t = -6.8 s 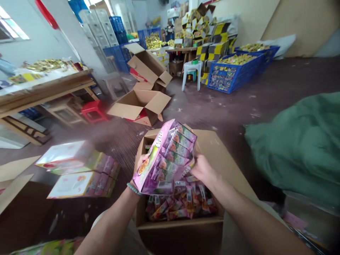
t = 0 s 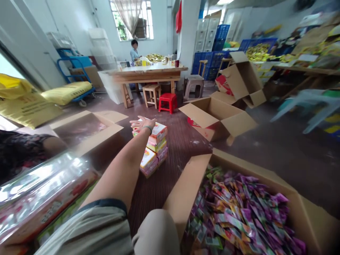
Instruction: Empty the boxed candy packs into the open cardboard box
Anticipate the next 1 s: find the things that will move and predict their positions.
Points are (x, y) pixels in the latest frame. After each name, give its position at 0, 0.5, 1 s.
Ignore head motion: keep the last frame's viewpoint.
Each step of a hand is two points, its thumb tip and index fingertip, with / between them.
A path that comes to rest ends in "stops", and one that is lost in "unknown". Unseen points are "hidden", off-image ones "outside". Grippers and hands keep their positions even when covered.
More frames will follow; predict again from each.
orange and white candy box: (156, 132) (154, 129) (253, 211)
left hand: (156, 119)/(143, 118) (162, 123)/(152, 117) (236, 204)/(244, 169)

